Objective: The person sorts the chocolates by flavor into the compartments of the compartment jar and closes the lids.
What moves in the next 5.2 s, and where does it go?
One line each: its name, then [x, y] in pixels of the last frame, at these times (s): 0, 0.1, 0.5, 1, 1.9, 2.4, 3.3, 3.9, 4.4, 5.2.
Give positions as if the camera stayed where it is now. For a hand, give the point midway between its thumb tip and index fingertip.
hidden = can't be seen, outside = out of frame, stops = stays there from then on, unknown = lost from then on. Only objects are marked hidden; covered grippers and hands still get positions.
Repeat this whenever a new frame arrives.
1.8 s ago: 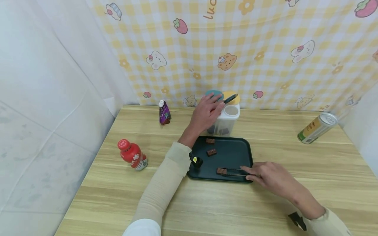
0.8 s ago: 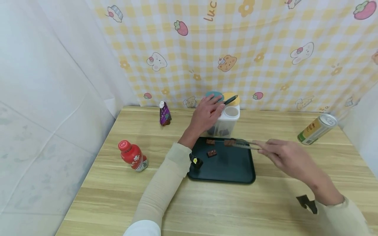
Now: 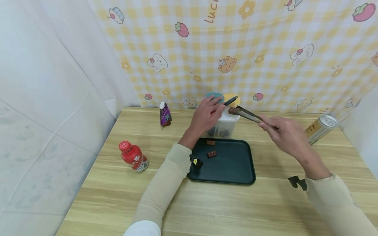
metal tongs: [255, 119] [255, 119] [254, 121] [255, 122] [244, 150] [234, 154] [232, 154] [241, 148] [256, 126] [256, 119]
brown wrapped chocolate: [212, 154] [212, 154] [212, 154] [212, 154] [212, 154] [212, 154] [212, 154] [219, 146] [233, 120] [234, 111]
right hand: [259, 122] [258, 122] [255, 123] [255, 123] [236, 151] [232, 155] [232, 157] [242, 152] [259, 129] [259, 122]

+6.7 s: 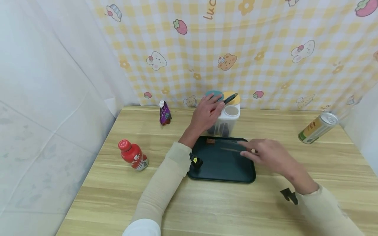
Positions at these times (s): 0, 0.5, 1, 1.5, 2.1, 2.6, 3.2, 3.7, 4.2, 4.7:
metal tongs: [243, 147] [224, 163] [217, 164] [217, 165] [225, 155] [249, 131] [253, 119] [253, 120] [253, 120] [254, 124]
brown wrapped chocolate: hidden hidden hidden hidden [204, 150] [228, 121] [233, 108] [232, 110] hidden hidden
right hand: [238, 150] [219, 164] [214, 165] [215, 165] [225, 157] [252, 135] [255, 122] [254, 121] [254, 122] [254, 128]

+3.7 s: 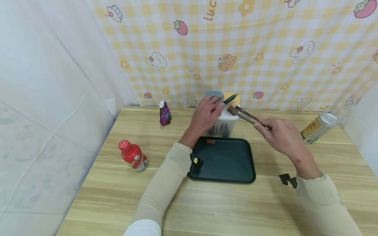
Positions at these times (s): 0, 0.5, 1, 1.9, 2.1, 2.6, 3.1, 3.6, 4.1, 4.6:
metal tongs: [253, 120] [253, 120] [254, 125] [232, 145] [231, 145] [231, 146] [232, 146] [241, 143] [257, 122] [255, 117]
brown wrapped chocolate: [211, 142] [211, 142] [211, 142] [211, 142] [211, 142] [210, 142] [210, 142] [218, 136] [234, 112] [234, 107]
right hand: [254, 122] [254, 122] [254, 128] [232, 147] [230, 147] [229, 148] [230, 148] [241, 145] [262, 126] [257, 120]

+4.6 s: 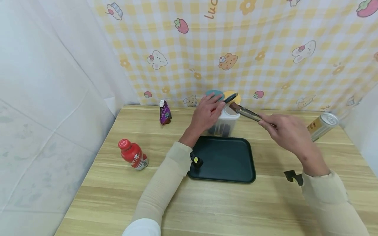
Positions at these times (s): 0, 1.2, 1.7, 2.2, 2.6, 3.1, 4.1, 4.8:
metal tongs: [256, 117] [257, 119] [264, 127] [267, 152] [267, 157] stops
right hand: [258, 120] [256, 121] [262, 130] [267, 155] [265, 161] [264, 162] [252, 119] [234, 91]

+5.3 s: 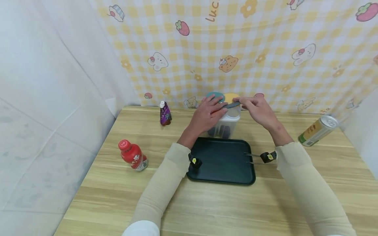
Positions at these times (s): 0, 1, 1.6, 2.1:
dark blue jar flip lid: [233, 105] [231, 112] stops
right hand: [235, 99] [233, 107] stops

